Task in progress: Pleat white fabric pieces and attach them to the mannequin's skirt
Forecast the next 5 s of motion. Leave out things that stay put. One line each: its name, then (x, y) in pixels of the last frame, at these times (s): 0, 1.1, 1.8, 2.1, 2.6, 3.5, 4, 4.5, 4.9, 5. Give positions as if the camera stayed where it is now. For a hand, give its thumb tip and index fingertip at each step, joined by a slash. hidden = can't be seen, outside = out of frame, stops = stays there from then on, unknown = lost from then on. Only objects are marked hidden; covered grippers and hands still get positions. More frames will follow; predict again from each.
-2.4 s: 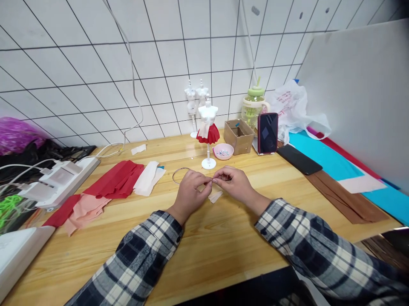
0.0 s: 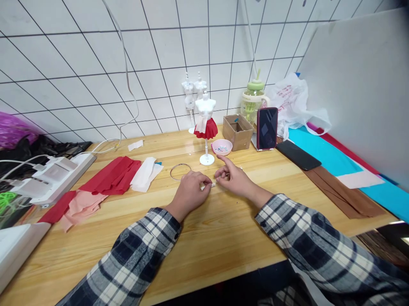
small white fabric piece: (213, 184) (213, 182) (211, 180) (211, 181) (210, 179) (212, 182) (208, 179) (211, 176) (212, 184) (212, 184)
left hand: (210, 184)/(211, 186) (213, 182)/(212, 185) (209, 180)/(209, 183) (209, 180)/(210, 183) (209, 177)/(209, 181) (214, 182)/(213, 186) (214, 183)/(212, 173) (210, 178)/(209, 178) (201, 176)/(202, 174) (193, 173)/(196, 172)
right hand: (217, 180)/(216, 156) (217, 180)/(215, 156) (215, 179)/(212, 180) (215, 179)/(212, 179) (216, 179)/(210, 178) (214, 181)/(210, 182) (217, 176)/(213, 178) (216, 176)/(213, 169) (220, 174)/(218, 175) (220, 173)/(218, 174)

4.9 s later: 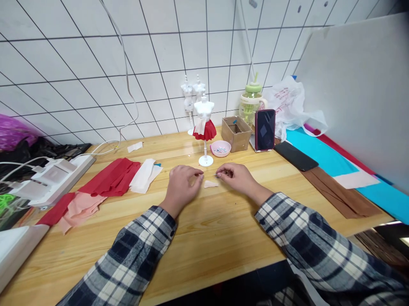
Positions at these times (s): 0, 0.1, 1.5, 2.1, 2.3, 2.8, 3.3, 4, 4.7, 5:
thin tape roll ring: (178, 171) (179, 171) (203, 171) (201, 173) (200, 174) (200, 176) (200, 176) (204, 176) (175, 172) (182, 172)
left hand: (200, 177)/(201, 176) (192, 175)/(195, 173) (210, 182)/(215, 182) (210, 183)/(213, 177) (209, 184)/(212, 176) (209, 184)/(212, 176) (207, 183)/(211, 176) (205, 181)/(207, 186) (199, 174)/(199, 175) (211, 181)/(211, 183)
right hand: (218, 175)/(217, 176) (219, 174)/(217, 175) (210, 181)/(207, 166) (212, 179)/(211, 170) (212, 180)/(211, 170) (212, 180)/(211, 173) (213, 178)/(214, 174) (211, 182)/(211, 182) (213, 175)/(213, 176) (211, 178)/(211, 179)

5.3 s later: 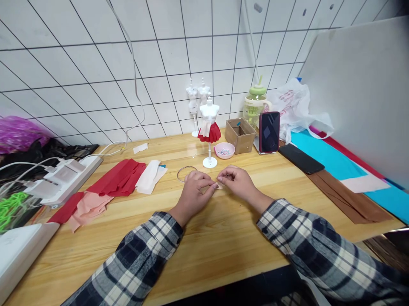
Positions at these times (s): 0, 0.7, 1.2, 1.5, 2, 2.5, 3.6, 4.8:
left hand: (217, 185)/(217, 187) (214, 183)/(218, 181) (214, 183)/(217, 183) (213, 182)/(213, 184) (207, 180)/(210, 183) (212, 183)/(213, 186) (213, 183)/(216, 183) (209, 181)/(212, 182)
right hand: (218, 178)/(218, 179) (218, 179)/(215, 178) (218, 180)/(216, 181) (216, 180)/(213, 181) (213, 183)/(207, 181) (215, 182)/(213, 183) (239, 144)/(240, 142) (212, 179)/(210, 177)

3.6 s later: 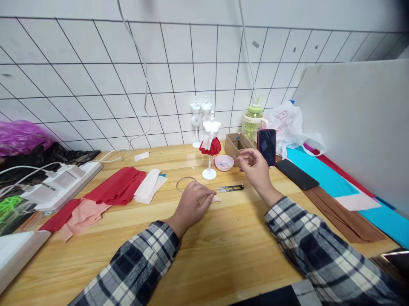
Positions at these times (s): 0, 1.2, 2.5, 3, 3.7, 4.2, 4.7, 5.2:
left hand: (213, 195)/(216, 196) (210, 193)/(212, 194) (212, 196)/(214, 195) (213, 198)/(217, 198) (211, 200)/(211, 199) (211, 195)/(211, 195) (214, 197)/(213, 184) (213, 194)/(211, 196)
right hand: (239, 159)/(240, 156) (212, 191)/(210, 189) (215, 192)/(214, 192) (218, 195)/(217, 196) (219, 192)/(216, 172) (217, 198)/(223, 165) (219, 192)/(224, 162) (218, 193)/(219, 166)

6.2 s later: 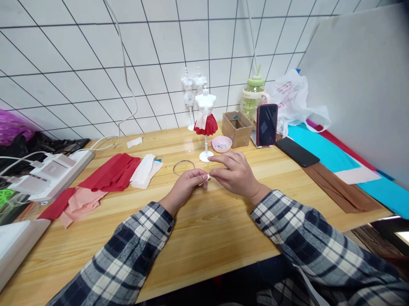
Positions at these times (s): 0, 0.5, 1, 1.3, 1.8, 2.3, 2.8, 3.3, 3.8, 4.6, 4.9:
left hand: (209, 177)/(208, 181) (210, 176)/(208, 179) (206, 171)/(204, 172) (205, 172)/(204, 174) (206, 173)/(204, 173) (207, 174)/(205, 173) (212, 176)/(209, 176) (212, 177)/(210, 174) (212, 178)/(209, 175) (209, 175)/(209, 174) (210, 178)/(213, 181)
right hand: (214, 174)/(212, 175) (214, 175)/(208, 177) (217, 168)/(210, 165) (213, 175)/(205, 172) (213, 175)/(205, 173) (213, 170)/(207, 170) (210, 174)/(211, 174) (213, 171)/(213, 171) (210, 174)/(212, 174) (213, 169)/(211, 167) (211, 173)/(206, 169)

